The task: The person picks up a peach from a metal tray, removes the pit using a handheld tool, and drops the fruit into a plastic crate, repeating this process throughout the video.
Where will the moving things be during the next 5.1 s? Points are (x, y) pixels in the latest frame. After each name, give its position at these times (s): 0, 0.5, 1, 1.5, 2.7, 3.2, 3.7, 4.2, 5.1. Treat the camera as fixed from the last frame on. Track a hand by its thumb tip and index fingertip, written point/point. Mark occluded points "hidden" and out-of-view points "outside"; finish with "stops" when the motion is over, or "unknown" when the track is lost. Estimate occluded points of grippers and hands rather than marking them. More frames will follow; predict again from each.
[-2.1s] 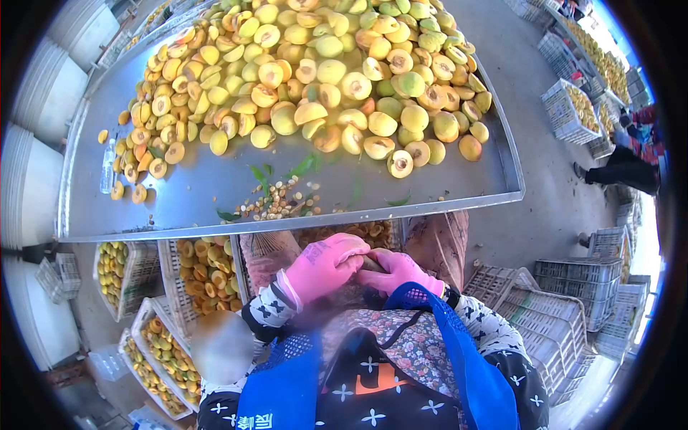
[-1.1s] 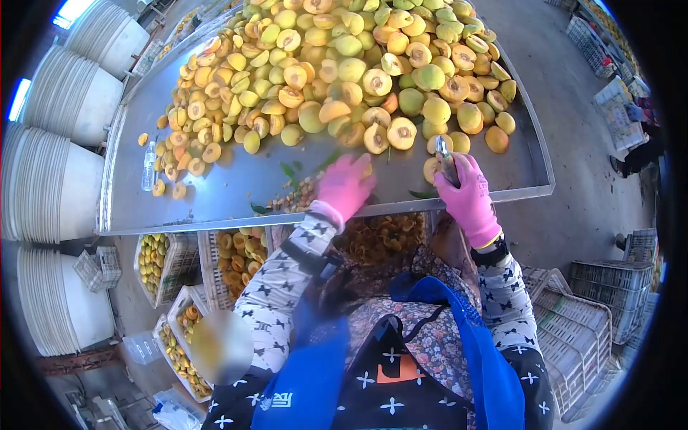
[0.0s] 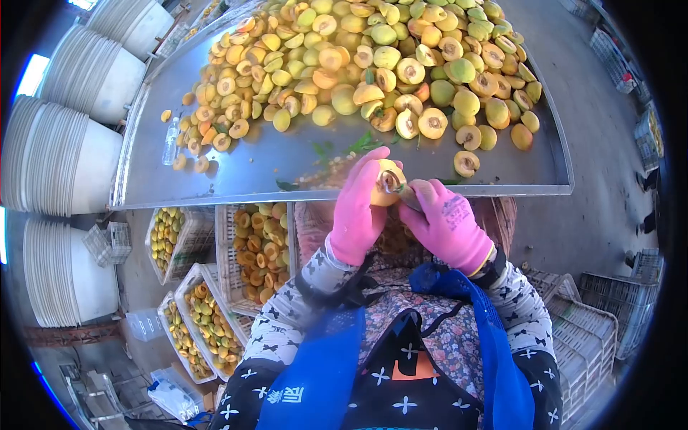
metal pitting knife: (407, 195) (407, 198) (387, 208) (388, 224) (472, 223) (456, 220) (435, 216) (407, 211) (387, 219)
yellow peach half: (386, 183) (386, 192) (375, 180) (385, 199) hidden hidden hidden hidden hidden
yellow peach half: (466, 163) (466, 163) (466, 163) (466, 163) (473, 166) (388, 177) (398, 231) (359, 190) (364, 181)
left hand: (392, 189)/(390, 161) (392, 192)/(392, 173) (375, 165)/(374, 155) (385, 168)/(397, 181) (477, 174)/(465, 154) (384, 158)/(397, 148) (413, 235)/(411, 225) (340, 167)/(366, 154) (345, 158)/(365, 142)
right hand: (405, 209)/(414, 190) (409, 218)/(416, 201) (381, 231)/(390, 212) (386, 245)/(389, 230) (469, 236)/(473, 219) (435, 241)/(444, 223) (424, 262)/(426, 245) (407, 234)/(413, 201) (383, 238)/(388, 217)

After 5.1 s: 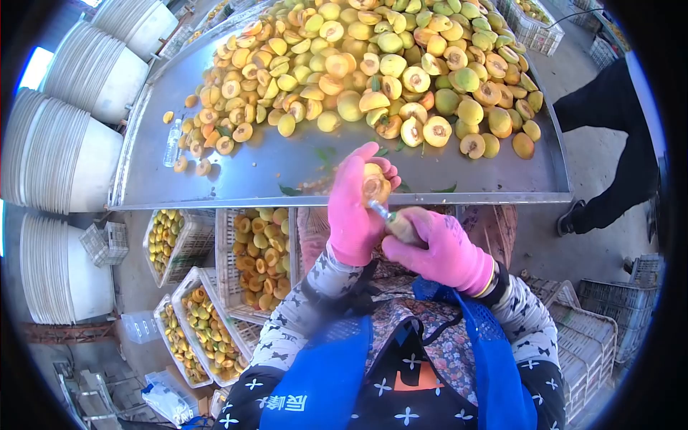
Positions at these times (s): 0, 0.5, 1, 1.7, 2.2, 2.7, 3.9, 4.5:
metal pitting knife: (396, 224) (398, 203) (391, 208) (386, 226) (387, 229) (391, 243) (446, 210) (421, 154)
yellow peach half: (373, 186) (382, 196) (380, 203) (379, 196) (381, 204) (386, 214) hidden hidden
large yellow peach half: (349, 105) (349, 105) (349, 105) (349, 105) (349, 105) (349, 105) (367, 118) (386, 151)
left hand: (356, 162)/(374, 148) (375, 176)/(380, 158) (376, 186)/(380, 169) (366, 171)/(383, 183) (365, 172)/(388, 186) (378, 189)/(392, 205) (369, 105)/(368, 100) (366, 142)/(374, 122)
right hand: (391, 243)/(396, 222) (404, 221)/(410, 207) (398, 227)/(401, 209) (376, 251)/(382, 243) (385, 245)/(391, 229) (385, 269)/(387, 267) (446, 229)/(446, 212) (404, 179)/(415, 159)

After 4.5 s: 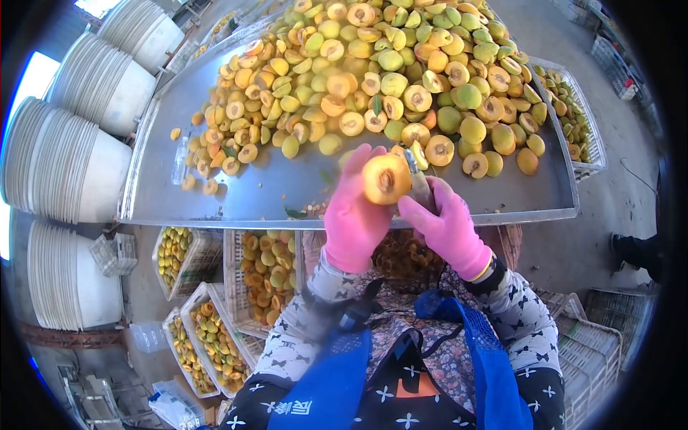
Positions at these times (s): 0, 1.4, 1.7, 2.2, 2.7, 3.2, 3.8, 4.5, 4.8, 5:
metal pitting knife: (419, 183) (402, 225) (390, 228) (386, 235) (391, 261) (419, 262) (418, 227) (413, 238) (405, 248) (395, 239)
large yellow peach half: (386, 178) (384, 205) (380, 205) (378, 209) (385, 232) hidden hidden hidden hidden hidden
yellow-green peach half: (349, 161) (349, 161) (349, 161) (349, 161) (349, 161) (349, 161) (361, 203) (390, 232) (395, 226) (386, 220)
left hand: (363, 174)/(372, 152) (359, 174)/(384, 168) (349, 187)/(372, 177) (349, 183)/(376, 182) (377, 193)/(404, 212) (293, 196)/(284, 180) (337, 180)/(370, 169) (396, 217)/(403, 203) (389, 208)/(397, 197) (369, 198)/(384, 189)
right hand: (402, 209)/(414, 187) (400, 245)/(409, 230) (393, 246)/(401, 233) (383, 258)/(393, 240) (388, 289)/(382, 286) (426, 280)/(433, 265) (412, 247)/(420, 222) (416, 256)/(423, 241) (397, 270)/(407, 253) (392, 266)/(403, 248)

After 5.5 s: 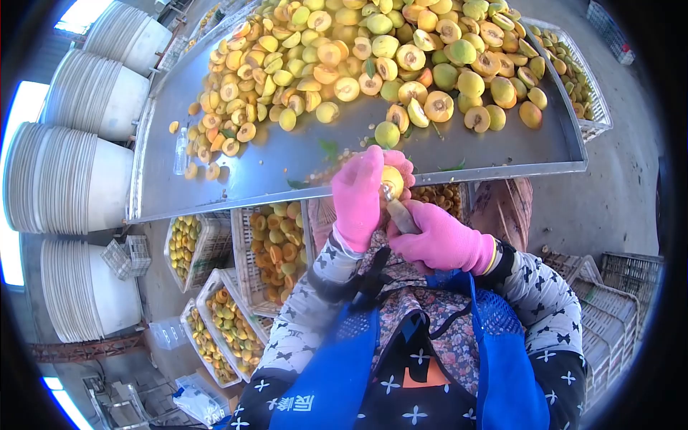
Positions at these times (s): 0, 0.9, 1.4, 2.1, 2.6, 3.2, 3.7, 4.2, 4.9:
metal pitting knife: (399, 213) (424, 238) (453, 217) (412, 169) (412, 196) (419, 227) (412, 229) (403, 234) (424, 240)
yellow peach half: (327, 112) (327, 112) (330, 105) (383, 159) (393, 181) (405, 201) (396, 206) (386, 205) (284, 231)
left hand: (370, 145)/(399, 159) (299, 216)/(306, 215) (344, 112)/(328, 104) (367, 138)/(387, 123) (380, 146)/(398, 152) (422, 174)/(423, 198) (393, 182)/(408, 195) (373, 174)/(398, 197) (273, 203)/(279, 199)
right hand: (392, 243)/(392, 236) (432, 257)/(436, 247) (453, 232)/(457, 221) (411, 188)/(417, 160) (415, 214)/(422, 200) (412, 257)/(416, 256) (413, 259)/(412, 254) (397, 260)/(401, 259) (430, 256)/(433, 244)

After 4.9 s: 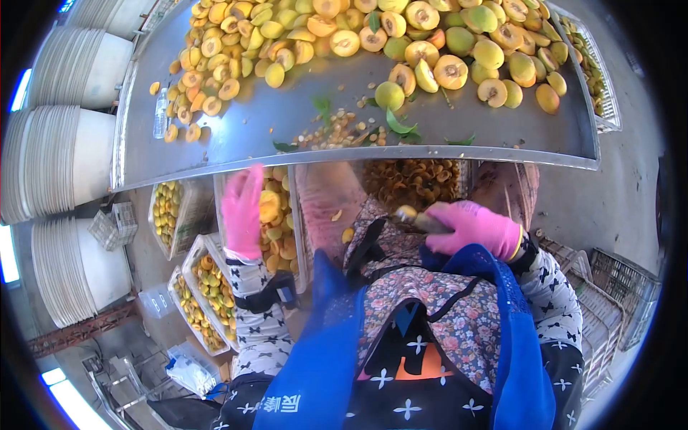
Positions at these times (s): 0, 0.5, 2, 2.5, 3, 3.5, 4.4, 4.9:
metal pitting knife: (427, 221) (476, 190) (401, 190) (402, 187) (412, 229) (469, 175) (448, 147) (435, 169)
greenish peach half: (389, 96) (393, 103) (387, 163) (389, 165) (385, 180) hidden hidden hidden
orange-yellow peach half: (402, 78) (402, 78) (402, 78) (402, 78) (402, 78) (402, 78) (405, 116) (407, 159)
left hand: (255, 172)/(262, 167) (404, 100)/(401, 86) (345, 116)/(390, 132) (351, 126)/(391, 136) (368, 119)/(406, 158) (335, 107)/(324, 85) (430, 147)/(447, 128) (408, 146)/(415, 119)
right hand: (433, 241)/(436, 227) (474, 209)/(478, 184) (401, 216)/(403, 190) (398, 212)/(410, 192) (408, 258)/(409, 251) (467, 196)/(470, 174) (432, 170)/(444, 147) (434, 187)/(447, 170)

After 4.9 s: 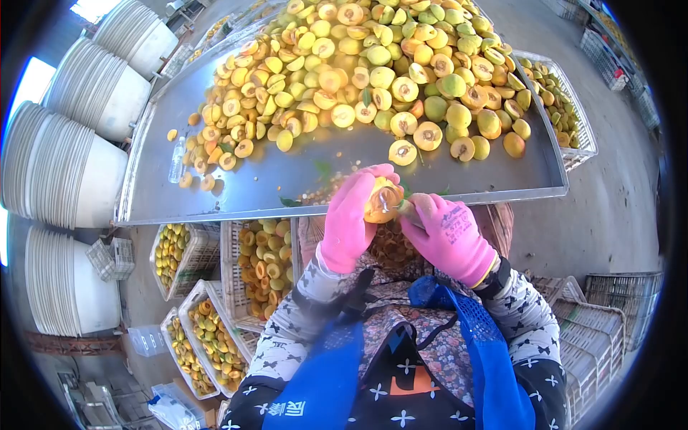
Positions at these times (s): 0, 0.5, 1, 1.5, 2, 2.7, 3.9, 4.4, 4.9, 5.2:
metal pitting knife: (406, 209) (405, 209) (402, 224) (403, 233) (405, 239) (442, 227) (406, 233) (404, 253) (419, 237) (443, 223)
orange-yellow peach half: (383, 200) (390, 204) (392, 198) (395, 203) (388, 216) hidden hidden hidden hidden hidden
yellow peach half: (402, 153) (402, 153) (402, 153) (402, 153) (402, 153) (402, 153) (398, 210) (394, 225) hidden hidden
left hand: (383, 190)/(388, 172) (382, 183)/(386, 165) (373, 166)/(392, 163) (389, 174)/(401, 190) (380, 175)/(405, 209) (374, 158)/(361, 140) (383, 182)/(399, 186) (396, 181)/(412, 215) (264, 170)/(259, 165) (298, 139)/(283, 129)
right hand: (406, 222)/(415, 208) (407, 225)/(415, 212) (393, 245)/(399, 234) (394, 257)/(395, 254) (399, 263)/(401, 263) (442, 245)/(450, 234) (398, 250)/(410, 238) (398, 284)/(400, 282) (422, 255)/(431, 242) (443, 235)/(452, 225)

